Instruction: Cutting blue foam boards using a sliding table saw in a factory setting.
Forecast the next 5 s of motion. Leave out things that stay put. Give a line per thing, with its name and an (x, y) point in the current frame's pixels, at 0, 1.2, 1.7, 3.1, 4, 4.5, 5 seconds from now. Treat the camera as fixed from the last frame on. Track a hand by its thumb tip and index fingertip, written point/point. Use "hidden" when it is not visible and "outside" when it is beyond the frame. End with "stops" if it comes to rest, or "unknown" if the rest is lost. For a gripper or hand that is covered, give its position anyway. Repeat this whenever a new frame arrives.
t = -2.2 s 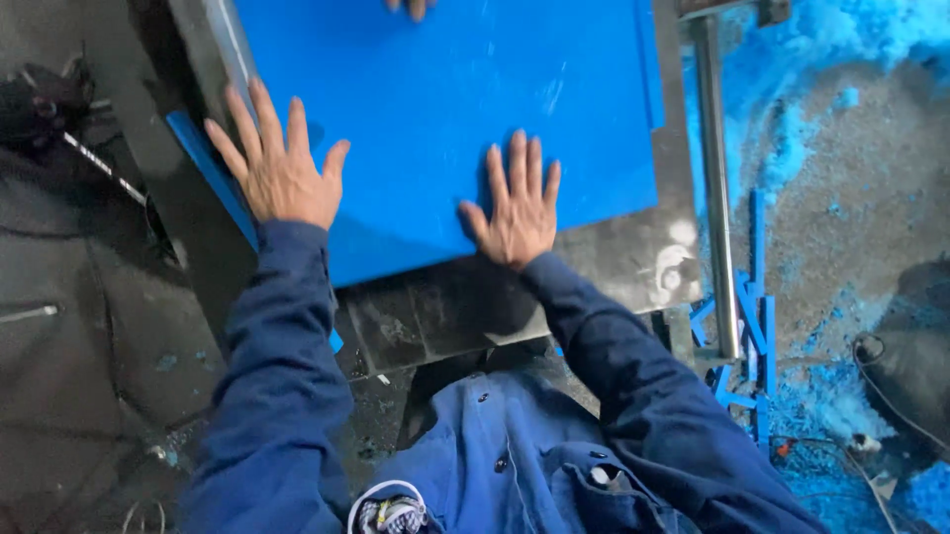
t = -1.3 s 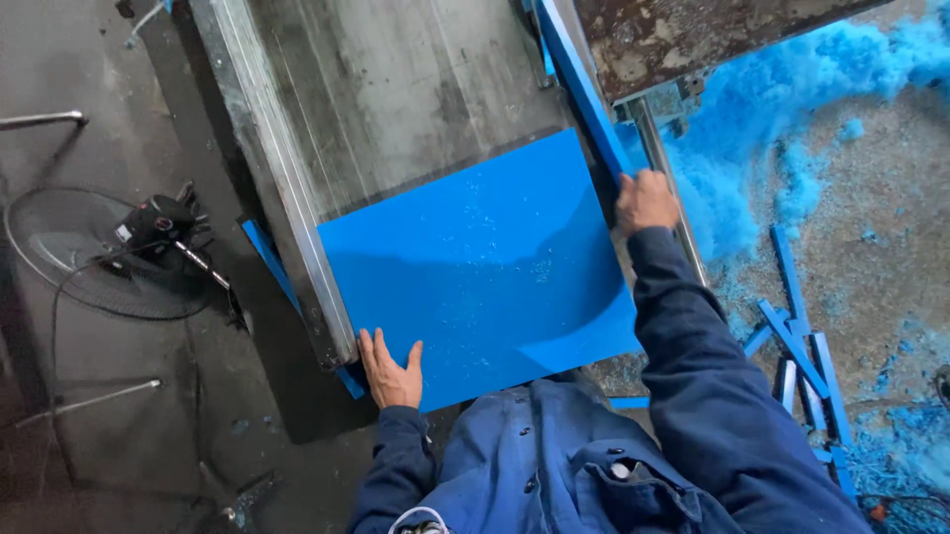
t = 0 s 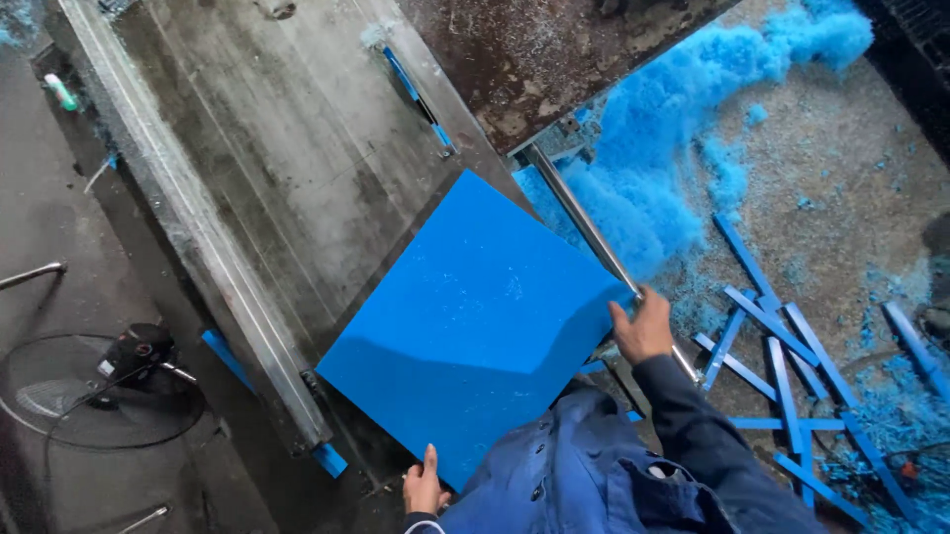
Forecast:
blue rectangular foam panel: (469, 326) (648, 63) outside hidden hidden hidden hidden
left hand: (428, 446)/(431, 465) (571, 157)/(563, 182) (610, 176)/(612, 169) (444, 465)/(451, 439) (401, 454)/(393, 435) (426, 389)/(417, 382) (447, 327)/(436, 317)
right hand: (608, 307)/(638, 292) (761, 118)/(761, 114) (571, 339)/(605, 299) outside unknown

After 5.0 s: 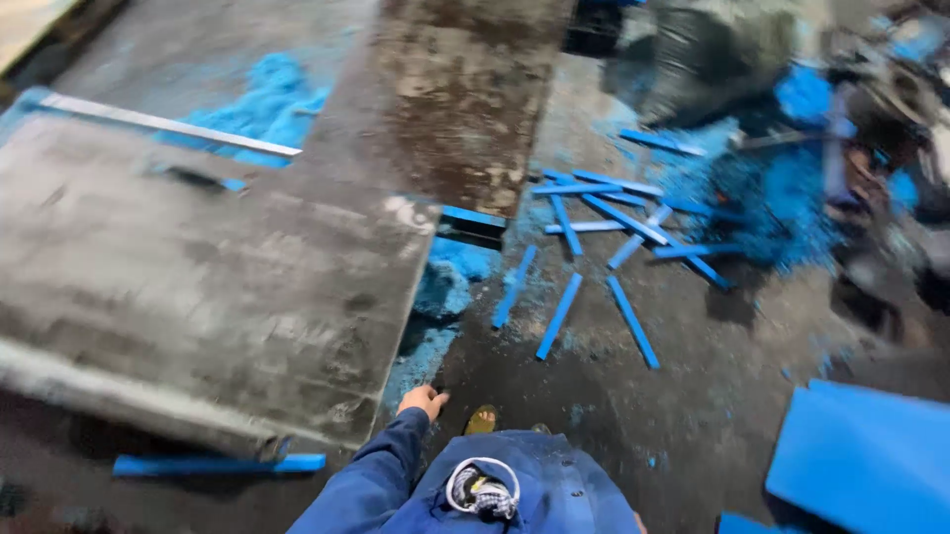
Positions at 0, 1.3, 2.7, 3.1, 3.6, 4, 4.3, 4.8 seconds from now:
long blue foam board: hidden outside outside outside outside outside (791, 485) (716, 471)
left hand: (448, 395)/(435, 400) (589, 376)/(577, 365) outside outside outside outside (930, 345)/(916, 334) (813, 280)/(792, 265)
right hand: (605, 507)/(627, 510) outside outside outside outside outside outside outside

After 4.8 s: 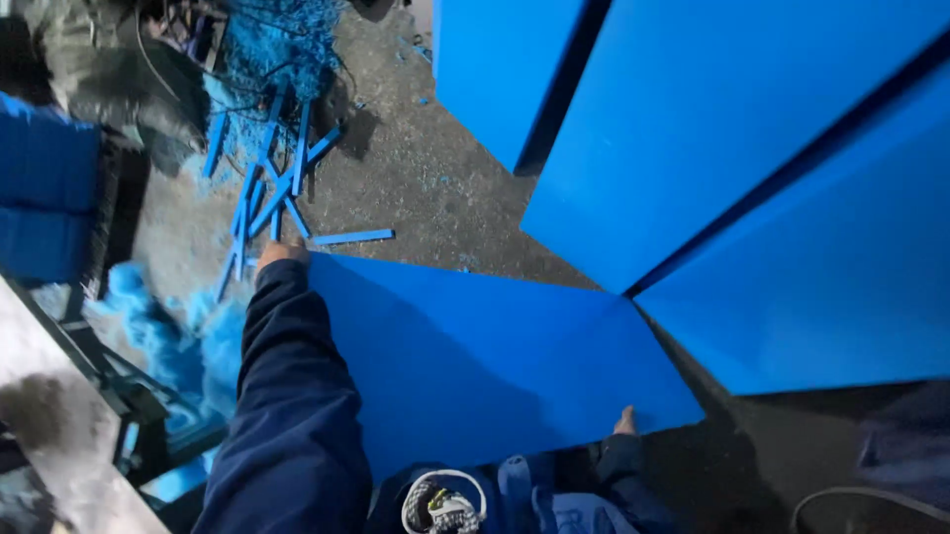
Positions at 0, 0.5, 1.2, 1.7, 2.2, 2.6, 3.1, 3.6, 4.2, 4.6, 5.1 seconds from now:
long blue foam board: (482, 363) (503, 371) (235, 354) (91, 471) (81, 526) (30, 517) outside outside outside stops
left hand: (304, 231)/(287, 235) (275, 284)/(262, 294) outside outside outside outside outside outside outside outside outside
right hand: (638, 390)/(618, 384) (669, 389)/(649, 395) (464, 212)/(455, 210) (159, 269)/(178, 268) (64, 373)/(89, 362) (49, 394)/(53, 373) (121, 450)/(83, 419) (116, 504)/(56, 487) (77, 505)/(30, 502) outside (178, 527)/outside

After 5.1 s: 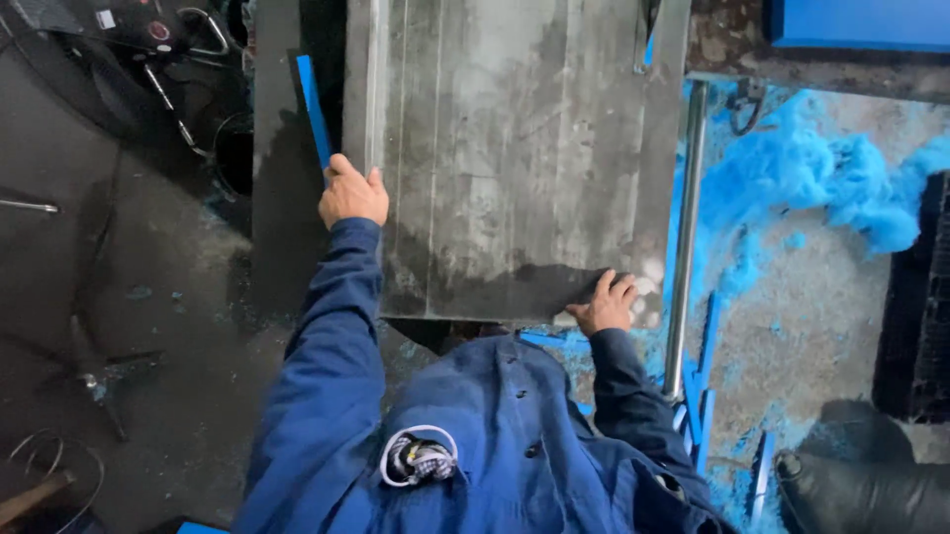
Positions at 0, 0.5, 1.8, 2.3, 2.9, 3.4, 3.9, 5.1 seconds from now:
left hand: (376, 175)/(340, 170) (376, 175)/(343, 178) (388, 127)/(355, 110) (386, 114)/(356, 102) (382, 115)/(348, 102) (380, 112)/(346, 96) (381, 118)/(348, 103) (382, 120)/(350, 111)
right hand: (566, 314)/(612, 274) (566, 311)/(612, 275) (550, 288)/(618, 266) (550, 279)/(621, 257) (550, 272)/(621, 249) (550, 269)/(621, 244) (550, 271)/(620, 247) (558, 269)/(625, 241)

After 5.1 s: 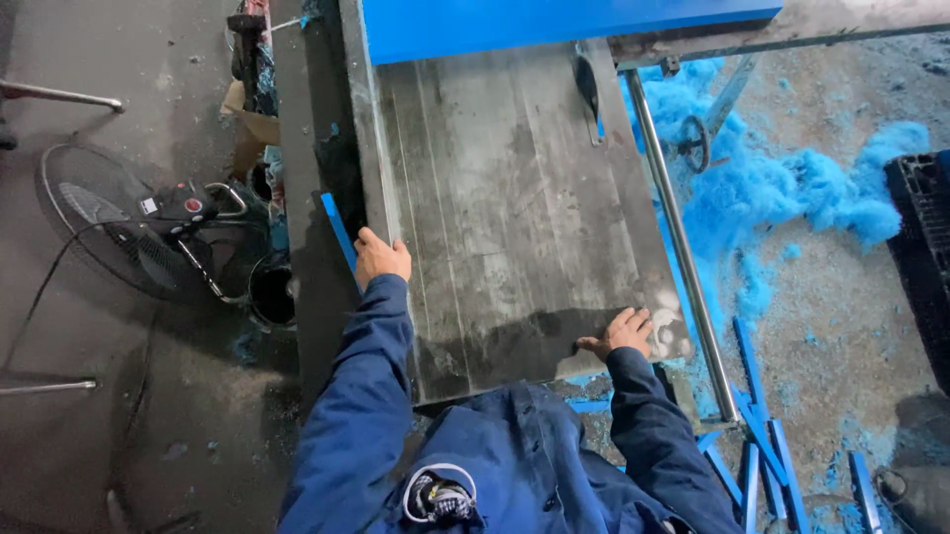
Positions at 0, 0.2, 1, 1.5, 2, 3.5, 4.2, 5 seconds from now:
long blue foam board: (564, 19) (564, 19) (564, 19) (564, 19) (564, 19) (564, 19) (564, 19) (550, 6)
left hand: (399, 240)/(368, 237) (398, 239)/(363, 223) (520, 316)/(495, 275) (521, 318)/(493, 275) (516, 318)/(490, 273) (507, 274)/(479, 239) (452, 118)/(418, 72) outside
right hand: (579, 344)/(635, 308) (578, 344)/(634, 307) (587, 331)/(591, 284) (588, 322)/(590, 282) (584, 332)/(588, 287) (577, 309)/(580, 261) (467, 5)/outside outside

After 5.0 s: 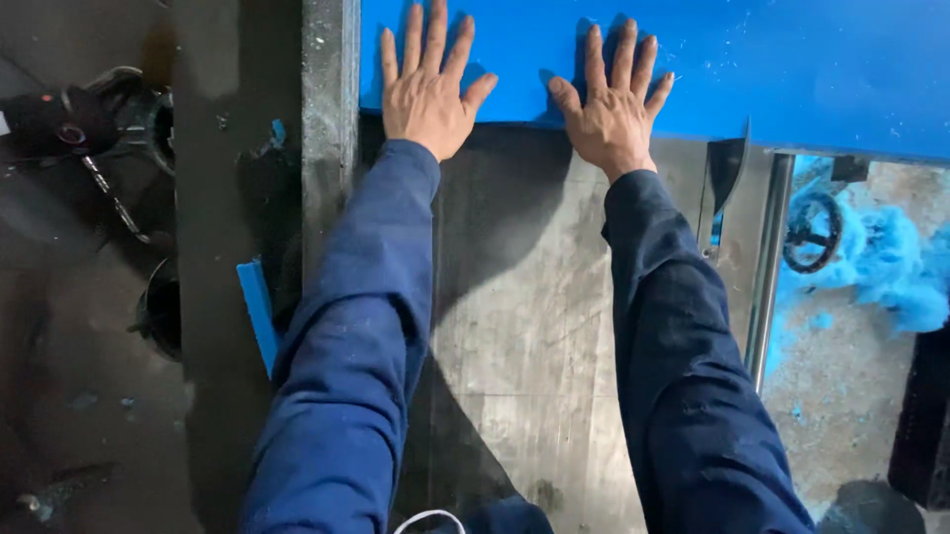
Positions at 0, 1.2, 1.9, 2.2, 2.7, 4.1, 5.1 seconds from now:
long blue foam board: (661, 62) (670, 64) (667, 81) (672, 97) (694, 183) (892, 404) hidden
blue rectangular foam panel: hidden hidden hidden hidden hidden (478, 419) (795, 400)
left hand: (495, 72)/(470, 11) (488, 92)/(469, 36) (505, 119)/(495, 64) (507, 135)/(500, 79) (514, 243)/(512, 191) (357, 499)/(321, 481) (665, 467)/(647, 446)
right hand: (557, 80)/(600, 27) (555, 95)/(589, 42) (573, 120)/(613, 71) (577, 139)/(618, 89) (583, 258)/(630, 215) outside (797, 512)/(787, 493)

